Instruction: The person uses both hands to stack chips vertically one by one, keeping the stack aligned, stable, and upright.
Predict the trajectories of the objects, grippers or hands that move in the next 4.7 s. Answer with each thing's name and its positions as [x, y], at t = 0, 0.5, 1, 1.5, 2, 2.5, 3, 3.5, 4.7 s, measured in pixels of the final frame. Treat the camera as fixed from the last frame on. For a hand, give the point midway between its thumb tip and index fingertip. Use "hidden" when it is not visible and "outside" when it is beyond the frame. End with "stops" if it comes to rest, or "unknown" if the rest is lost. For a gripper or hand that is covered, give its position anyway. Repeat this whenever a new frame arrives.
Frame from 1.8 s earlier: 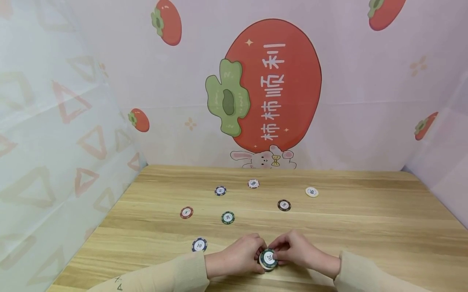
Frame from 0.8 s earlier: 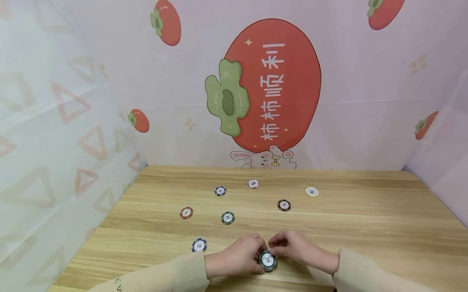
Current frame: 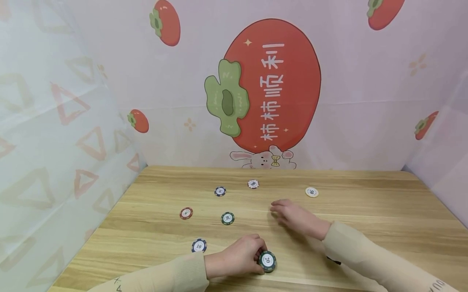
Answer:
black poker chip: [284, 206] [284, 206] [284, 206] [286, 210] [287, 218] [282, 234] [276, 245] [273, 253] [267, 259]
right hand: [271, 216] [274, 207] [280, 208] [281, 211] [281, 219] [276, 231] [271, 240] [269, 249] [266, 252]

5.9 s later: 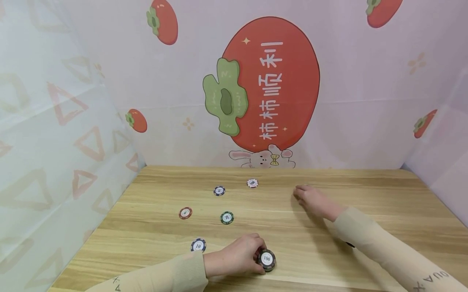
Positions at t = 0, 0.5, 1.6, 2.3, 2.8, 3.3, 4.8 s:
cream poker chip: hidden hidden [308, 196] [293, 221] [281, 235] [275, 248] [267, 258]
right hand: [294, 197] [302, 191] [306, 196] [287, 217] [275, 232] [270, 244] [264, 263]

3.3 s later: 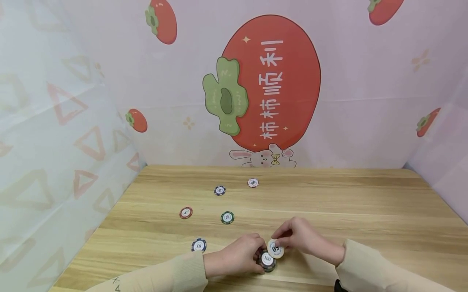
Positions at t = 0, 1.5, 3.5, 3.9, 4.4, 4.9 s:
cream poker chip: [276, 248] [268, 258] stops
blue poker chip: [199, 246] [199, 246] [200, 246] [204, 246] [221, 253] [241, 256]
left hand: [262, 265] [259, 266] [198, 250] [204, 247] [222, 252] [240, 254]
right hand: [270, 244] [265, 263] stops

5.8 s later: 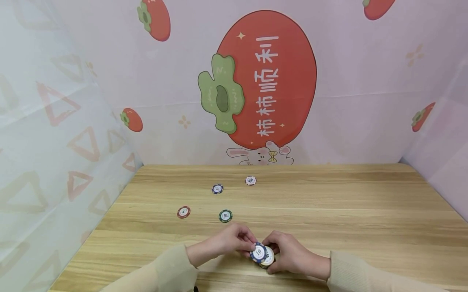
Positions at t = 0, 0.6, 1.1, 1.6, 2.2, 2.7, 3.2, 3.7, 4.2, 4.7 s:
green poker chip: [225, 216] [225, 216] [225, 216] [225, 216] [227, 216] [228, 216] [227, 218] [229, 222] [241, 237] [251, 246]
left hand: [253, 249] [257, 252] [258, 252] [252, 238] [233, 222] [226, 220] [225, 219] [228, 223] [241, 236] [249, 242]

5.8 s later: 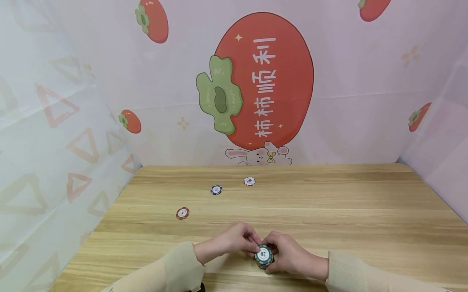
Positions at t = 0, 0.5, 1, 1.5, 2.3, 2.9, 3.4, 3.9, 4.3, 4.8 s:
blue poker chip: [216, 190] [216, 190] [216, 190] [217, 189] [218, 189] [218, 191] [221, 196] [237, 217] [248, 235] [255, 244]
left hand: [256, 251] [256, 250] [240, 221] [224, 197] [216, 190] [214, 190] [219, 195] [236, 215] [246, 232] [253, 242]

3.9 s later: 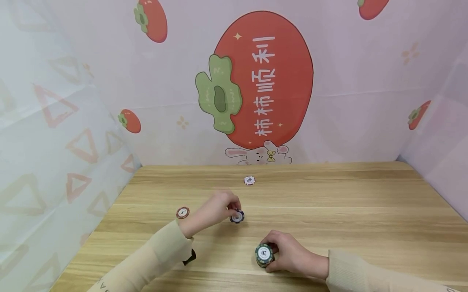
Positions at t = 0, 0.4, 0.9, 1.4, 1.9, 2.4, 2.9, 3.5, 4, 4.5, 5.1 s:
blue poker chip: [237, 216] [249, 234] [255, 243] [260, 250] [264, 253] stops
red poker chip: [183, 213] [183, 213] [183, 213] [183, 213] [183, 213] [183, 213] [183, 213] [183, 213] [184, 212] [185, 211] [196, 216]
left hand: [236, 214] [247, 231] [253, 241] [256, 247] [258, 250] [250, 241] [222, 218] [192, 206] [181, 211] [181, 213] [193, 215]

